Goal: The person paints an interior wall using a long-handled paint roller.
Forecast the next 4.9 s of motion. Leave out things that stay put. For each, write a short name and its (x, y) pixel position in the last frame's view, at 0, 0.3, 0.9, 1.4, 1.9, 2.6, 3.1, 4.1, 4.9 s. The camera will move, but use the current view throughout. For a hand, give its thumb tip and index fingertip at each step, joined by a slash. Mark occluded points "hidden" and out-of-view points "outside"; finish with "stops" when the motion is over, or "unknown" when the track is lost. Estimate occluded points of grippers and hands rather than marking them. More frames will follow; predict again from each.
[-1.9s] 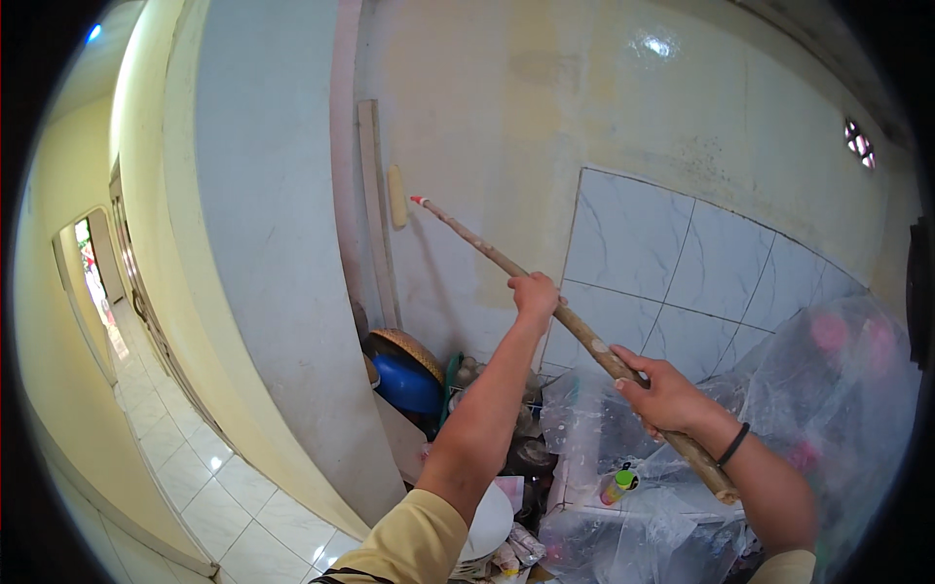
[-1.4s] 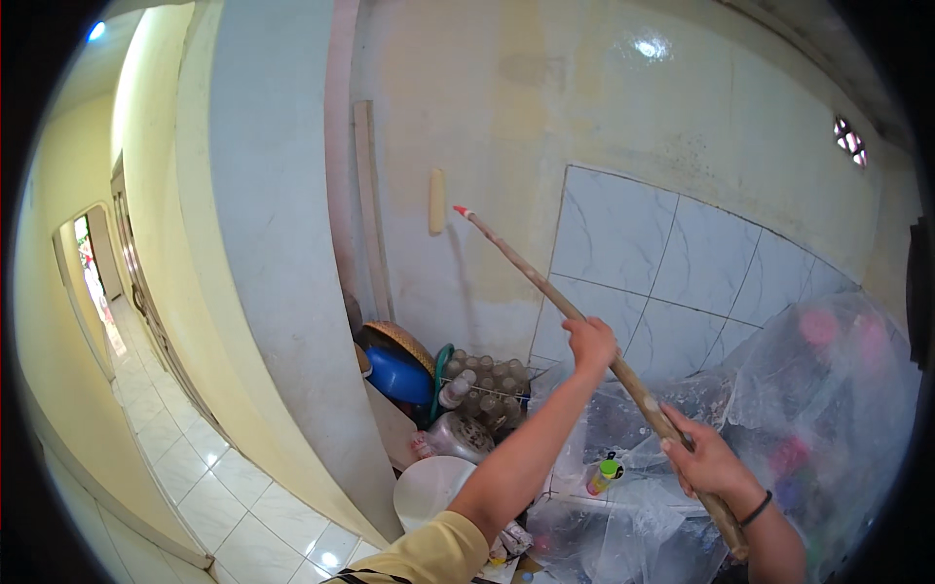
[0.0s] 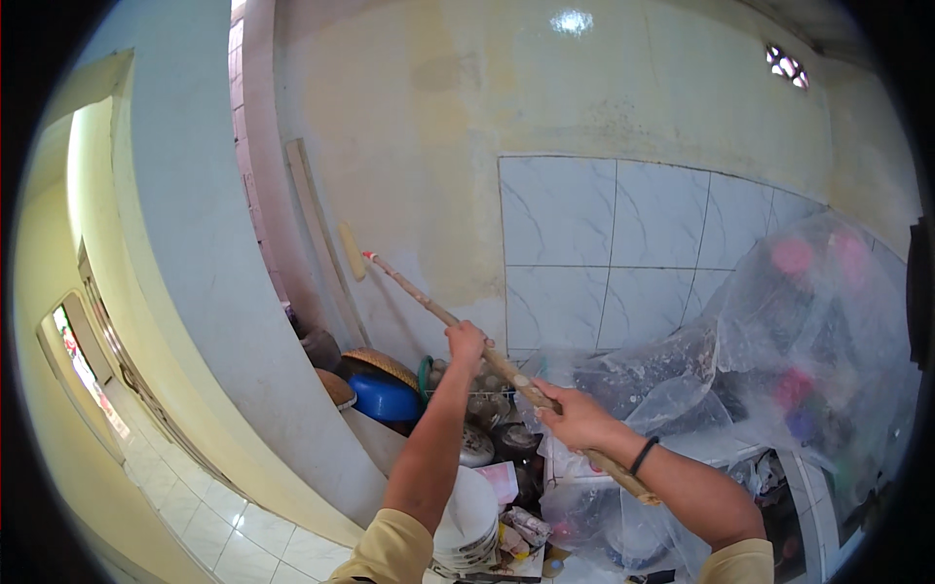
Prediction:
paint roller on a long wooden pole: (456, 324) (527, 343) (541, 360) (456, 354) (497, 376) (518, 395) (453, 393) (548, 417) (556, 384)
left hand: (465, 322)/(469, 327) (548, 347)/(544, 354) (572, 372)/(568, 379) (474, 355)/(478, 361) (526, 393)/(524, 401) (555, 426)/(552, 430) (473, 401)/(471, 405) (583, 451)/(579, 454) (586, 412)/(575, 414)
right hand: (539, 415)/(535, 381) (631, 465)/(625, 425) (648, 490)/(646, 449) (546, 446)/(541, 413) (592, 498)/(592, 463) (607, 535)/(610, 499) (531, 487)/(529, 456) (636, 561)/(640, 529) (633, 542)/(641, 506)

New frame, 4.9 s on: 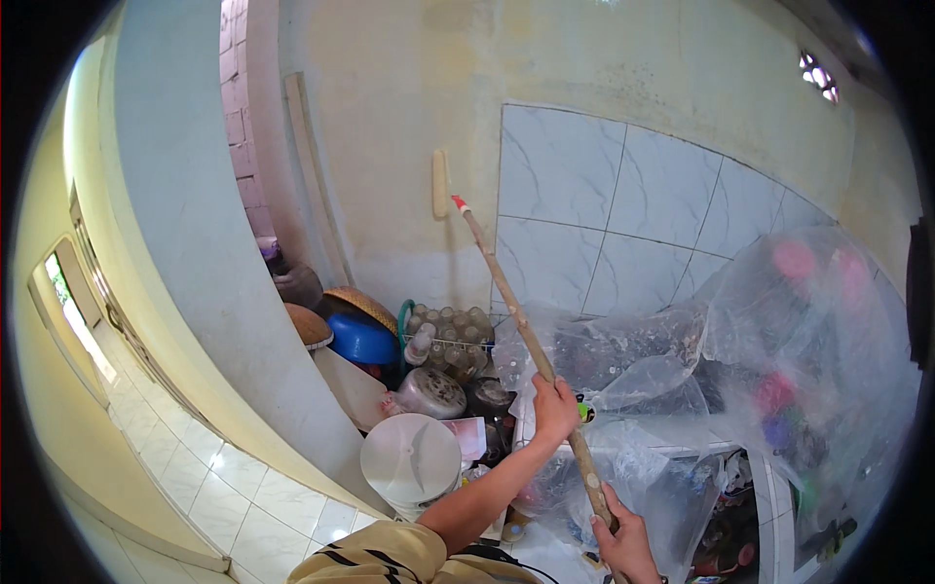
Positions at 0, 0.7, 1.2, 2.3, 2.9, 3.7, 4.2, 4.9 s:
paint roller on a long wooden pole: (532, 343) (421, 301) (429, 301) (444, 318) (411, 317) (528, 361) (554, 326) (461, 255)
left hand: (559, 377)/(549, 378) (443, 310)/(440, 317) (451, 311)/(446, 317) (475, 330)/(473, 337) (435, 324)/(434, 331) (566, 401)/(557, 406) (585, 355)/(570, 355) (489, 263)/(478, 272)
right hand: (592, 523)/(605, 486) (491, 426)/(495, 388) (501, 428)/(505, 390) (527, 457)/(531, 416) (483, 434)/(484, 396) (598, 550)/(608, 513) (611, 536)/(626, 492) (541, 419)/(546, 377)

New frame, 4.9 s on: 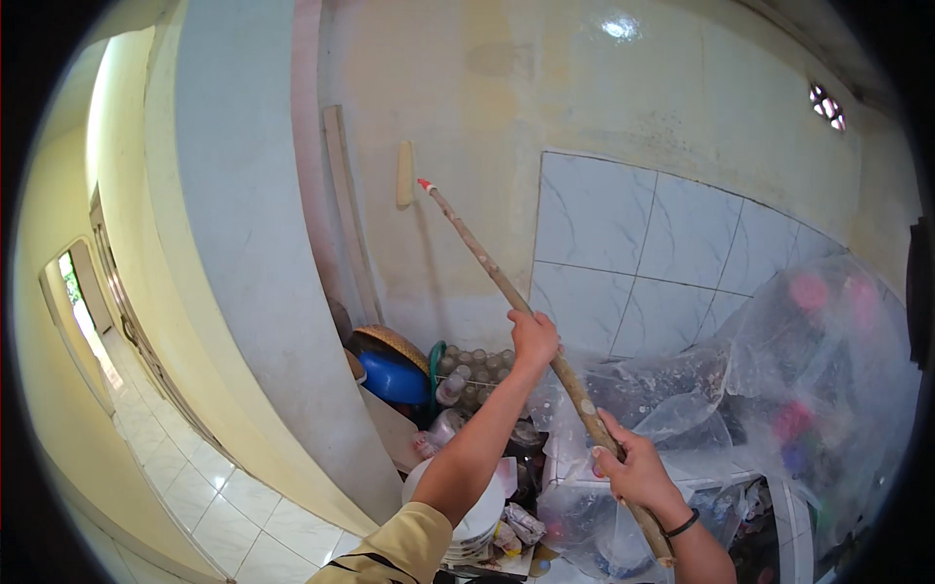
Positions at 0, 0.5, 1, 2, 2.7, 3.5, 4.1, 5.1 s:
paint roller on a long wooden pole: (517, 302) (462, 271) (538, 303) (641, 368) (545, 324) (474, 292) (578, 254) (508, 148)
left hand: (539, 309)/(528, 318) (476, 273)/(467, 275) (555, 308)/(542, 313) (666, 388)/(652, 393) (569, 333)/(556, 340) (495, 295)/(486, 301) (614, 271)/(596, 273) (537, 146)/(511, 150)
right hand: (598, 456)/(599, 417) (538, 389)/(539, 353) (626, 448)/(626, 406) (692, 546)/(703, 504) (625, 484)/(630, 438) (565, 422)/(563, 378) (684, 457)/(687, 397) (627, 270)/(621, 235)

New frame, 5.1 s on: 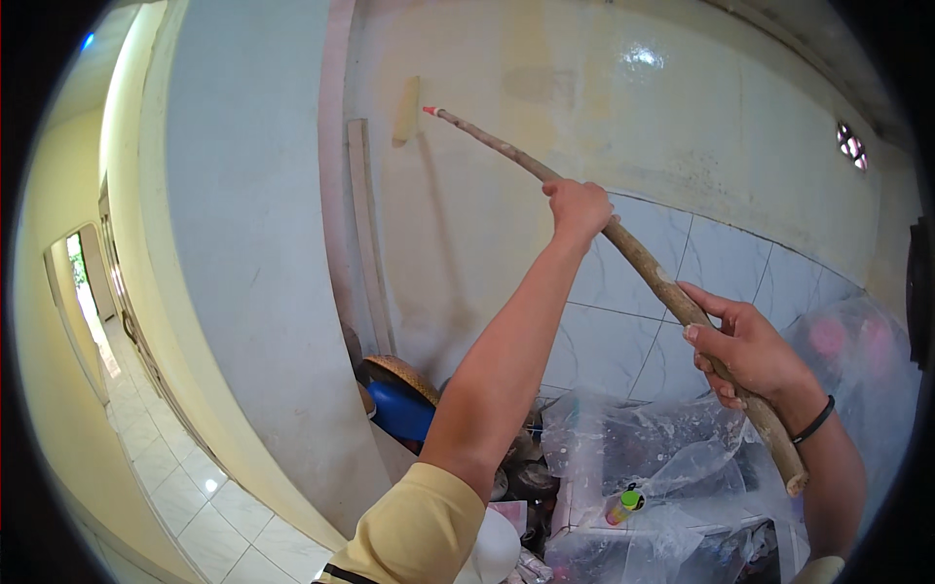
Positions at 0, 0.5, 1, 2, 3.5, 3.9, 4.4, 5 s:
paint roller on a long wooden pole: (562, 185) (536, 174) (594, 274) (501, 274) (477, 269) (440, 218) (461, 235) (466, 257)
left hand: (587, 185)/(557, 186) (555, 172)/(523, 175) (627, 296)/(587, 287) (524, 303)/(502, 282) (495, 283)/(482, 281) (453, 221)/(441, 225) (479, 244)/(464, 245) (482, 274)/(467, 268)
right hand: (692, 336)/(681, 295) (653, 298)/(642, 264) (692, 465)/(690, 417) (550, 464)/(559, 423) (511, 438)/(523, 402) (477, 369)/(489, 331) (501, 395)/(513, 356) (504, 431)/(516, 392)

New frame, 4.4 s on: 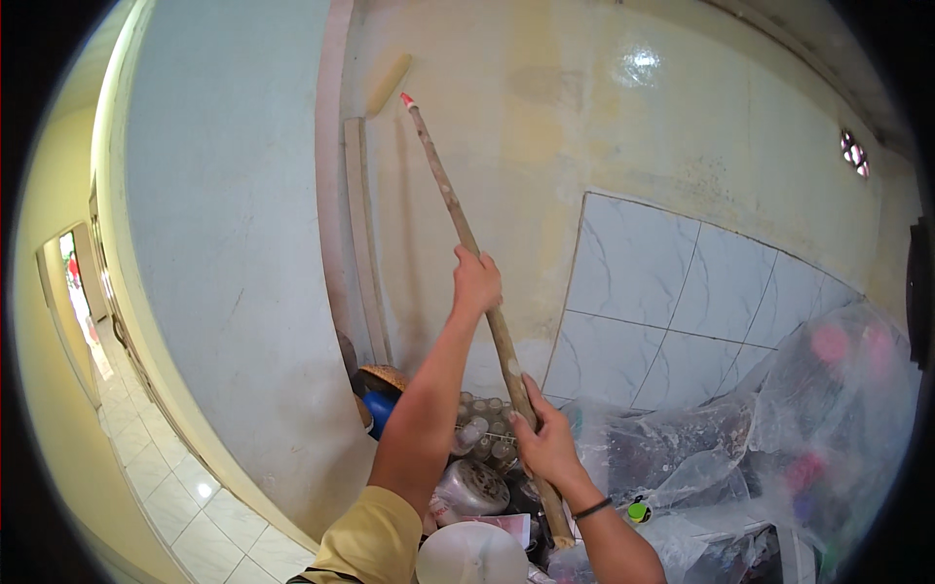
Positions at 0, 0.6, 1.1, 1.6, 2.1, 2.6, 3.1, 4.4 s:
paint roller on a long wooden pole: (469, 244) (475, 268) (473, 249) (458, 256) (446, 253) (438, 180) (461, 224) (446, 190)
left hand: (487, 253)/(470, 254) (491, 285)/(473, 278) (492, 280)/(470, 259) (475, 343)/(473, 334) (460, 340)/(464, 343) (452, 217)/(450, 233) (483, 315)/(477, 327) (452, 223)/(458, 237)
right hand: (514, 417)/(525, 374) (516, 453)/(528, 412) (488, 461)/(508, 429) (459, 459)/(479, 431) (457, 442)/(474, 416) (455, 318)/(472, 292) (480, 415)/(499, 387) (469, 338)/(489, 304)

